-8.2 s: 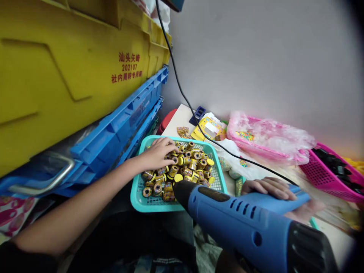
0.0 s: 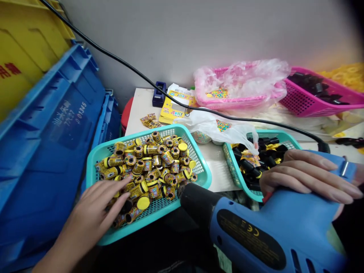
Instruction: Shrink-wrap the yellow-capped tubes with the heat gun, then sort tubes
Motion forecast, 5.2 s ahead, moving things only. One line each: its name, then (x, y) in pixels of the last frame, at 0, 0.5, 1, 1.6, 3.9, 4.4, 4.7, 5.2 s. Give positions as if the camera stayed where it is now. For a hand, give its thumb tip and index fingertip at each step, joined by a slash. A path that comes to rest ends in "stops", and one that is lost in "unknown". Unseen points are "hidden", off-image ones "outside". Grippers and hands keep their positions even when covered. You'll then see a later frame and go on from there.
blue heat gun: hidden hidden (206, 129) (122, 108) (165, 77) stops
teal basket of wrapped tubes: (148, 178) (148, 178) (148, 178) (148, 178) (148, 178) (143, 175) (140, 173) (144, 193)
left hand: (126, 197)/(133, 180) (90, 210)/(94, 194) (91, 161)/(83, 109) (129, 112)/(104, 82) unknown

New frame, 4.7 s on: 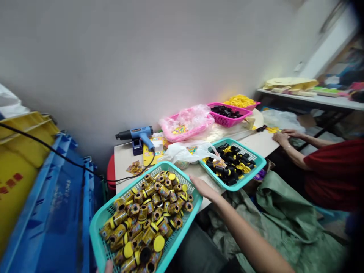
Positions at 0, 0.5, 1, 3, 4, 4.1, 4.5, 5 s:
teal basket of wrapped tubes: (147, 218) (157, 232) (163, 222) stops
yellow-capped tube: hidden hidden hidden (170, 218) (175, 248) (172, 244) (171, 235) (176, 248)
right hand: (190, 174)/(187, 180) (199, 193)/(196, 185) (164, 222)/(159, 219) (171, 225)/(172, 210) (172, 257)/(169, 246) (174, 251)/(168, 246) (171, 247)/(166, 229) (170, 271)/(168, 251)

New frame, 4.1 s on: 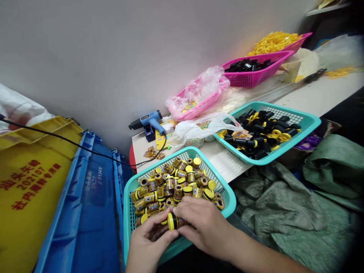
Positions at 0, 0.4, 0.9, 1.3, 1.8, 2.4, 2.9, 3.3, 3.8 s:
yellow-capped tube: (176, 220) (176, 211) (180, 224) (184, 226) (182, 226) (182, 235) (178, 235) (179, 238) (191, 221)
left hand: (178, 229)/(170, 215) (171, 223)/(166, 208) (179, 240)/(170, 223) (184, 240)/(176, 224) (179, 244)/(171, 227) (176, 243)/(172, 228) (173, 246)/(164, 229) (183, 257)/(170, 227) (158, 241)/(159, 229)
right hand: (178, 227)/(172, 222) (176, 223)/(171, 206) (169, 246)/(171, 226) (181, 238)/(177, 219) (179, 243)/(174, 218) (179, 239)/(166, 222) (183, 249)/(166, 225) (180, 249)/(166, 218) (187, 242)/(179, 195)

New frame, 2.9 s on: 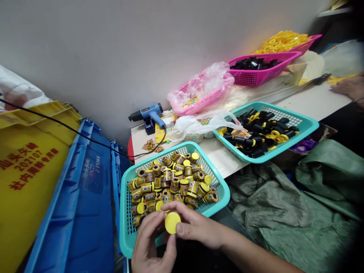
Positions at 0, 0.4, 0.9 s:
yellow-capped tube: (173, 221) (173, 224) (187, 208)
left hand: (168, 231)/(160, 215) (176, 241)/(166, 213) (154, 226)/(155, 216)
right hand: (177, 232)/(162, 212) (174, 233)/(162, 205) (182, 226)/(176, 184)

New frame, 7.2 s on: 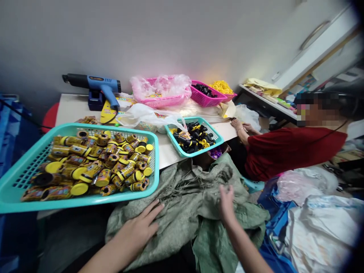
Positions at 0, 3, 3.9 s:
teal basket of wrapped tubes: (88, 165) (207, 194) (191, 184)
grey-green woven sack: (179, 212) (184, 205) (169, 212)
left hand: (150, 229)/(156, 231) (181, 170)/(180, 166) (148, 184)/(150, 176)
right hand: (219, 182)/(221, 178) (221, 188)/(215, 180) (198, 198)/(192, 181)

